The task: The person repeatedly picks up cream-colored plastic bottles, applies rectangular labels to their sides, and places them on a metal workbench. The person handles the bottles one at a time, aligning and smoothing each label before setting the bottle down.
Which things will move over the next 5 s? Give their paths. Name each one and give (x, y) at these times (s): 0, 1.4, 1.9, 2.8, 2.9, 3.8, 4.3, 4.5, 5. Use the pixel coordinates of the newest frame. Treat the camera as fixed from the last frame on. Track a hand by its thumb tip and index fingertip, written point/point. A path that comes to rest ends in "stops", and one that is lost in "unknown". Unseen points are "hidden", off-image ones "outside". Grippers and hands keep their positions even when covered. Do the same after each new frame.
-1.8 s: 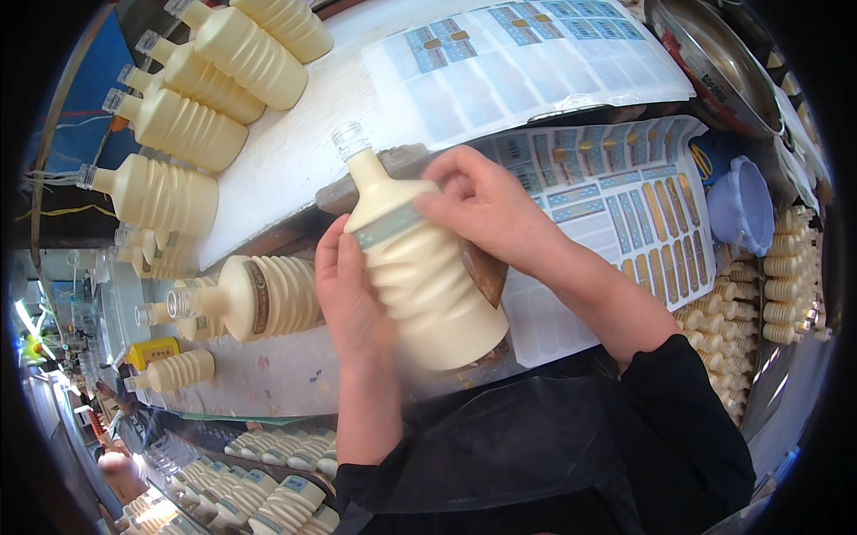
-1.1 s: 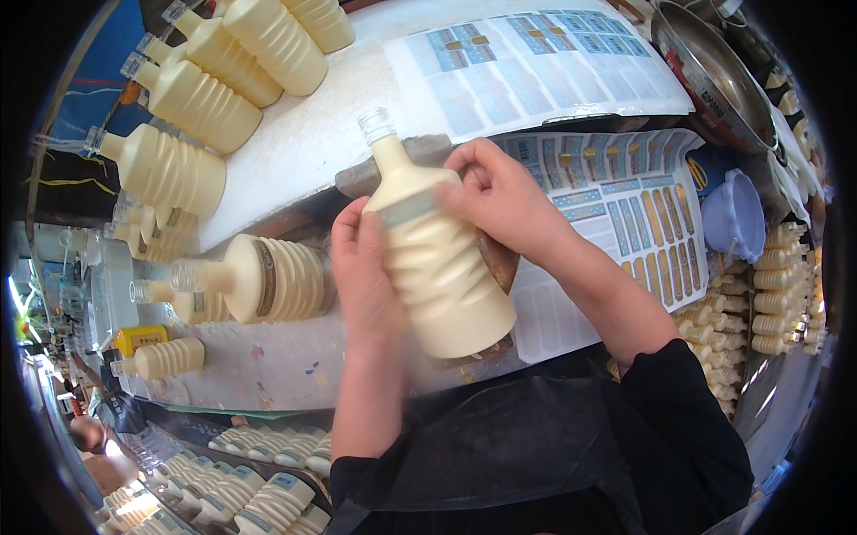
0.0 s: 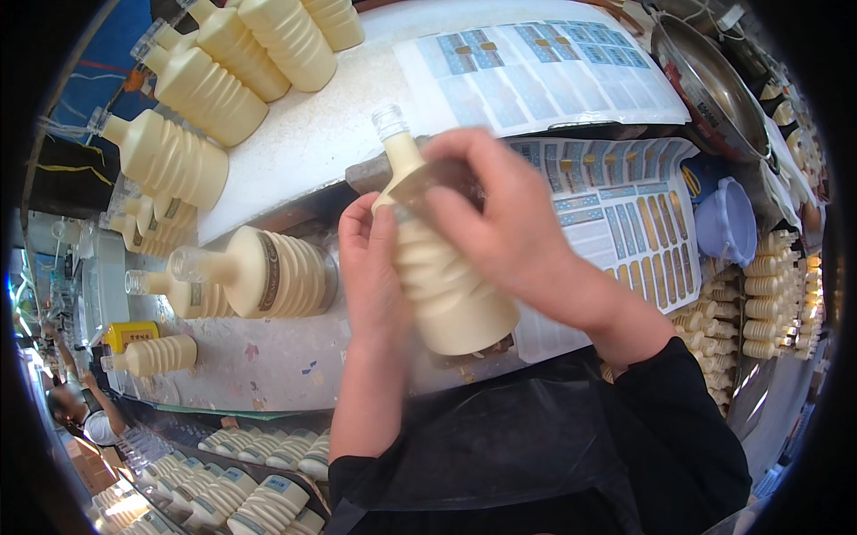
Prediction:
flat brown scraper: (435, 185) (424, 200) (442, 188) (458, 121) (433, 141) (403, 141) (446, 134) (472, 138) (596, 110)
left hand: (376, 205)/(380, 196) (367, 211)/(387, 195) (375, 211)/(382, 195) (414, 201)/(401, 190) (401, 201)/(398, 191) (370, 212)/(400, 186) (386, 209)/(403, 194) (377, 214)/(390, 194) (423, 266)/(377, 231)
right hand: (444, 191)/(441, 155) (428, 214)/(430, 188) (457, 194)/(460, 158) (456, 129)/(460, 94) (442, 137)/(444, 102) (407, 148)/(418, 111) (453, 139)/(456, 107) (480, 142)/(484, 111) (596, 71)/(592, 69)

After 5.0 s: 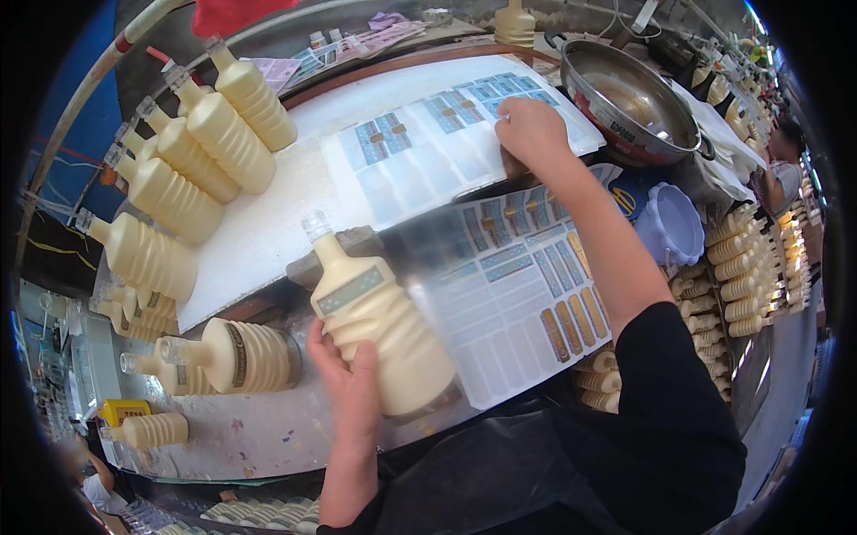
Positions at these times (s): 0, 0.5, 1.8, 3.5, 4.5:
flat brown scraper: (512, 162) (553, 228) (482, 407) (474, 383) (421, 363)
blue strip label: (351, 290) (349, 291) (349, 275) stops
blue barcode label: (506, 115) (508, 156) (410, 373) stops
left hand: (362, 340)/(324, 314) (361, 346)/(322, 318) (390, 380)/(347, 352) (405, 385)/(348, 352) (390, 362)/(339, 345)
right hand: (504, 125)/(502, 123) (527, 182)/(518, 163) (441, 375)/(446, 346) (429, 350)/(428, 313) (435, 367)/(427, 344)

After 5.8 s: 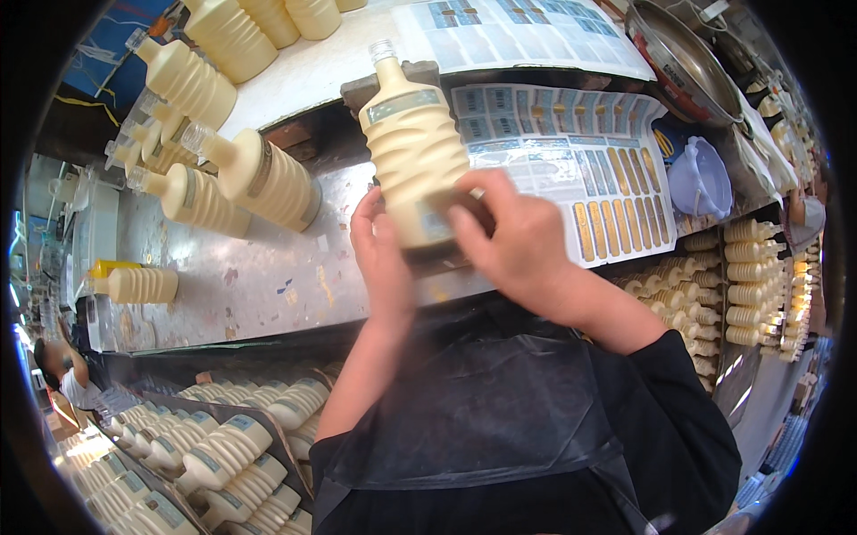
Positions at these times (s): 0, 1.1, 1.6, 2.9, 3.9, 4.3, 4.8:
cream ribbed bottle: (416, 152) (413, 157) (398, 162) (418, 147) stops
flat brown scraper: (463, 210) (486, 191) (444, 238) hidden (528, 237) (480, 161) (474, 164)
gold strip label: (584, 231) (584, 231) (584, 231) (584, 231) (461, 180) (405, 118) (404, 123)
left hand: (389, 212)/(378, 190) (445, 251)/(383, 198) (426, 239)/(378, 205) (470, 249)/(475, 235) (450, 159)/(451, 154) (376, 117)/(370, 129) (375, 122)/(368, 135)
right hand: (457, 211)/(464, 187) (490, 183)/(494, 165) (461, 257)/(446, 246) (587, 269)/(584, 253) (485, 193)/(473, 187) (436, 101)/(442, 113) (430, 106)/(439, 116)

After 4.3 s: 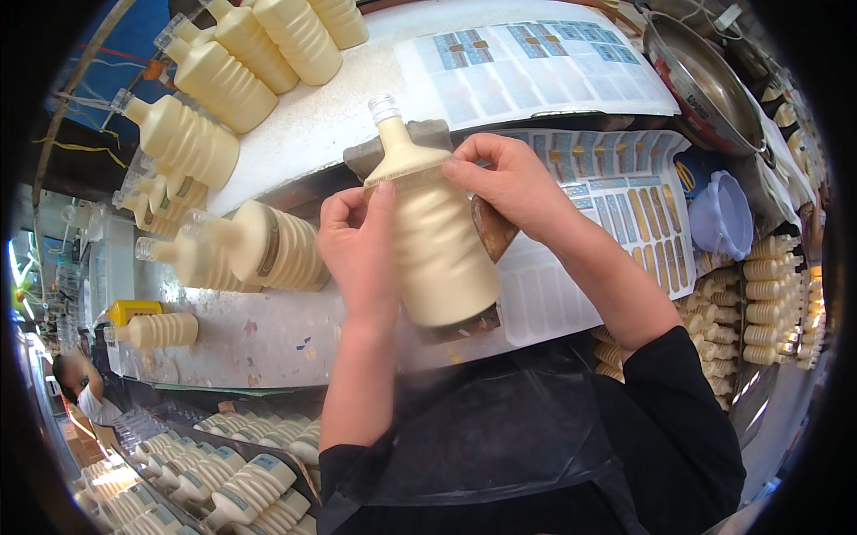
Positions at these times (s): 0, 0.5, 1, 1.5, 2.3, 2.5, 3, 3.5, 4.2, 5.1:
flat brown scraper: (494, 230) (488, 232) (482, 235) (499, 226) (490, 235) (490, 235) (491, 228) (497, 204) (474, 181) (491, 225)
left hand: (382, 186)/(377, 196) (381, 190)/(375, 203) (375, 194)/(369, 202) (370, 191)/(369, 178) (393, 184)/(376, 177) (393, 183)/(376, 177) (393, 182)/(376, 179) (394, 182)/(377, 179) (338, 193)/(384, 170) (364, 184)/(383, 178)
right hand: (446, 165)/(453, 175) (439, 169)/(450, 177) (437, 173)/(450, 181) (446, 160)/(439, 159) (429, 172)/(433, 156) (430, 170)/(432, 156) (437, 161)/(430, 159) (465, 140)/(449, 145) (478, 147)/(467, 139) (440, 164)/(442, 157)

